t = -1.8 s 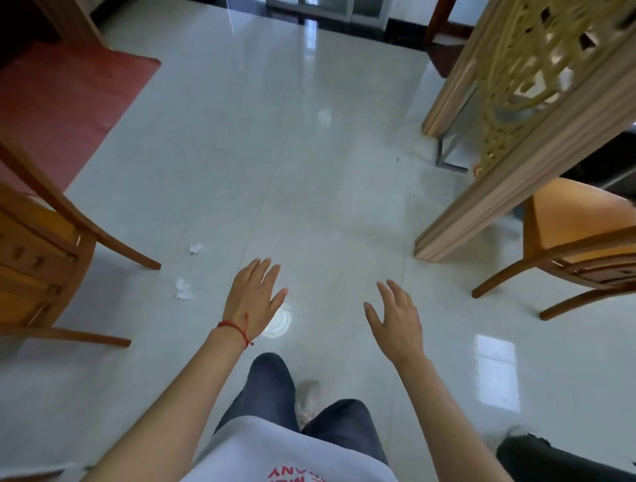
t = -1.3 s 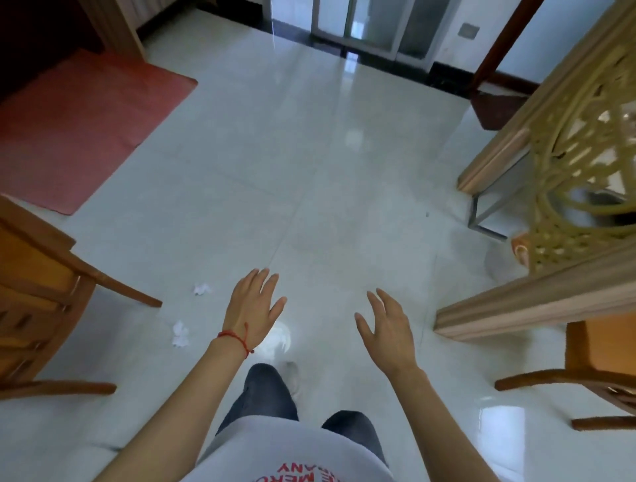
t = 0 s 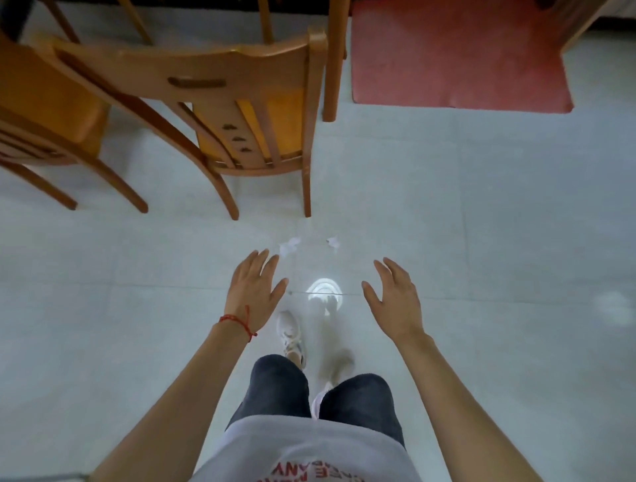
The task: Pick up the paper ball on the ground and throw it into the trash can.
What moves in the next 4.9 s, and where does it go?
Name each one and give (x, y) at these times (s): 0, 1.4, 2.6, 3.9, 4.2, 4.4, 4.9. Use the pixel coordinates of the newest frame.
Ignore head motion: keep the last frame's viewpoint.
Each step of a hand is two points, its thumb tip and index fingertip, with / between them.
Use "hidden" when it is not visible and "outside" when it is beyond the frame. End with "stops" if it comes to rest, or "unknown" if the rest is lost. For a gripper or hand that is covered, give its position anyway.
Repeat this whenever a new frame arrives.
long crumpled white paper: (289, 246) (289, 246) (295, 246) (300, 241) (294, 234) (283, 225) (243, 225)
small crumpled white paper ball: (333, 242) (333, 242) (332, 243) (340, 244) (336, 232) (333, 222) (308, 208)
left hand: (283, 276)/(272, 253) (309, 240)/(300, 237) (295, 245)/(297, 246) (304, 245)/(304, 247) (298, 233)/(297, 239) (289, 223)/(287, 229) (248, 221)/(246, 225)
right hand: (365, 282)/(377, 261) (345, 249)/(348, 239) (331, 244)/(328, 237) (333, 241)/(335, 234) (329, 226)/(332, 220) (325, 216)/(327, 207) (296, 202)/(298, 194)

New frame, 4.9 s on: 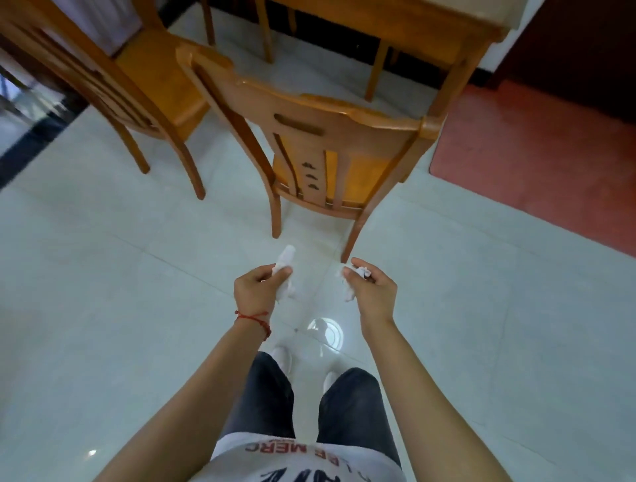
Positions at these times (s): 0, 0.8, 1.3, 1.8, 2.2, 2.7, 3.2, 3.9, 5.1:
long crumpled white paper: (284, 267) (186, 326) (70, 366) outside outside outside outside outside outside
small crumpled white paper ball: (354, 278) (281, 276) (162, 300) (62, 309) (31, 241) outside outside outside outside
left hand: (290, 267)/(287, 270) (171, 335)/(169, 337) (7, 387)/(7, 394) outside outside outside outside outside outside
right hand: (344, 268)/(350, 260) (257, 281)/(261, 270) (98, 317)/(105, 303) outside outside outside outside outside outside

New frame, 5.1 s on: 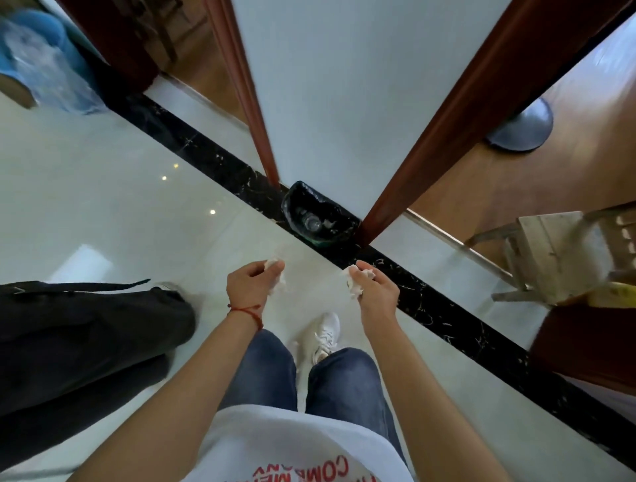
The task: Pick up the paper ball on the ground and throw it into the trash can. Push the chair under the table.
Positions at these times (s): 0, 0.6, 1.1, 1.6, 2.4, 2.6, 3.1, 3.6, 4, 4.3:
long crumpled white paper: (274, 274) (291, 245) (298, 225) (322, 215) (317, 214) stops
small crumpled white paper ball: (357, 280) (349, 264) (352, 275) (353, 269) (331, 221) (329, 226) stops
left hand: (282, 260)/(278, 262) (297, 219)/(295, 225) (300, 199)/(299, 205) (300, 190)/(299, 195) (292, 212)/(289, 202) (290, 213)/(288, 203) (289, 214)/(286, 201) (317, 243)/(314, 226) (395, 299)/(387, 268) (463, 339)/(455, 299)
right hand: (349, 269)/(353, 265) (341, 235)/(345, 234) (339, 240)/(343, 237) (341, 233)/(345, 231) (331, 207)/(331, 216) (332, 217)/(337, 224) (328, 228)/(342, 220) (361, 268)/(376, 264) (433, 333)/(448, 325) (509, 390)/(532, 377)

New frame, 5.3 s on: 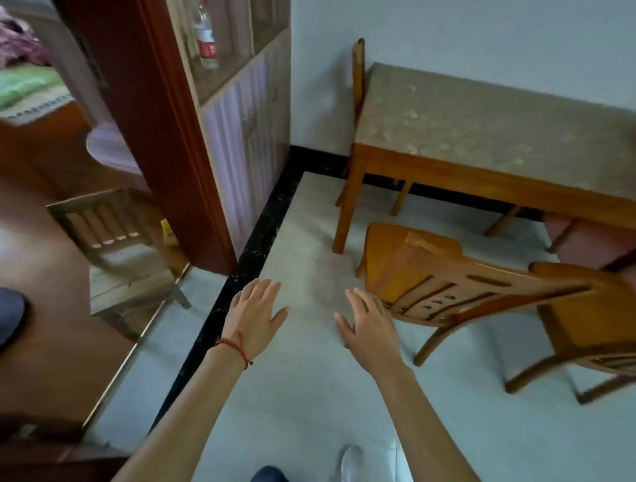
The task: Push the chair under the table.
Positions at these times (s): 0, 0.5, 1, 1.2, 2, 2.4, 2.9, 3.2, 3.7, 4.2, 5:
wooden dining chair: (427, 278) (427, 278) (427, 278) (427, 278) (431, 280) (432, 279) (434, 270) (433, 266) (433, 248) (433, 231) (437, 214)
left hand: (289, 303)/(278, 277) (431, 312)/(417, 283) (486, 306)/(466, 278) (481, 291)/(462, 268) (466, 253)/(459, 270) (472, 251)/(465, 267) (477, 235)/(472, 247) (474, 228)/(470, 238) (467, 201)/(461, 215) (466, 176)/(462, 188) (471, 145)/(467, 153)
right hand: (338, 310)/(349, 284) (479, 340)/(486, 315) (540, 330)/(544, 308) (544, 312)/(547, 297) (541, 269)/(538, 279) (541, 268)/(540, 278) (542, 250)/(536, 260) (538, 243)/(531, 252) (527, 220)/(526, 228) (518, 191)/(517, 199) (514, 156)/(513, 163)

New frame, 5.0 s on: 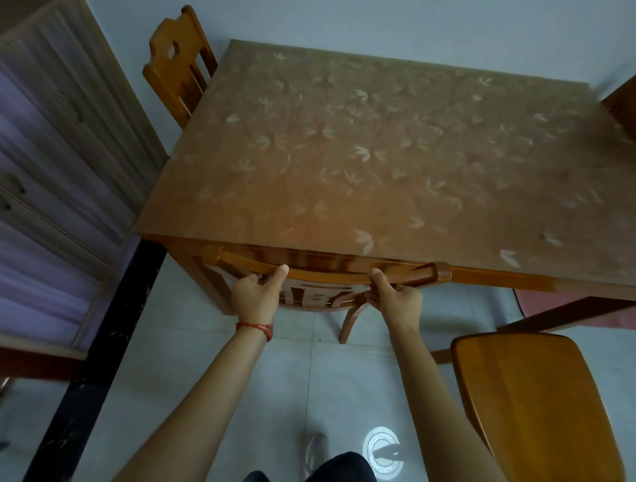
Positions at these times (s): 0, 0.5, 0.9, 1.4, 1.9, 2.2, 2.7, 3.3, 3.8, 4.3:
left hand: (287, 264)/(283, 279) (283, 264)/(281, 276) (277, 261)/(276, 275) (278, 262)/(275, 280) (271, 277)/(258, 273) (278, 309)/(263, 275) (293, 433)/(288, 368) outside outside unknown
right hand: (372, 272)/(369, 288) (370, 270)/(367, 287) (366, 271)/(363, 288) (367, 271)/(364, 287) (369, 293)/(367, 294) (360, 334)/(377, 312) outside/(407, 447) outside outside unknown

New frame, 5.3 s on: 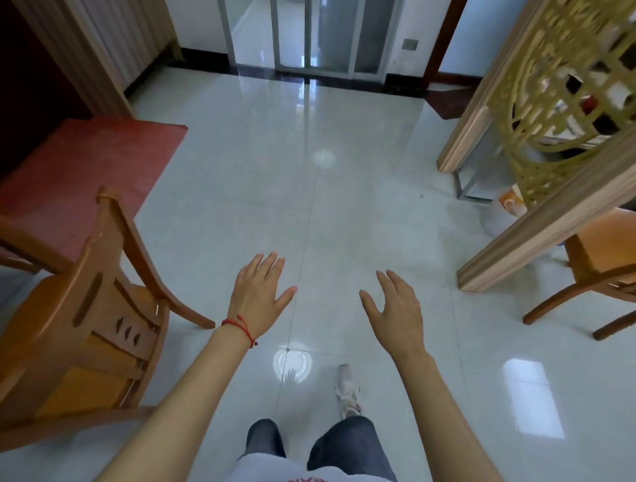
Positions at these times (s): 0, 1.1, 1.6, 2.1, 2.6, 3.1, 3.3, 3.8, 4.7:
wooden dining chair: (89, 338) (89, 338) (89, 338) (106, 342) (113, 343) (99, 347) (89, 349) (61, 353) outside
left hand: (293, 287)/(278, 261) (182, 266)/(146, 266) (127, 313)/(85, 333) (44, 328)/(65, 325) (29, 325)/(45, 337) outside outside outside outside
right hand: (364, 291)/(379, 270) (208, 228)/(203, 209) (146, 254)/(131, 239) (100, 227)/(105, 240) (75, 243)/(91, 251) (48, 255)/(65, 262) (26, 259)/(44, 269) outside outside

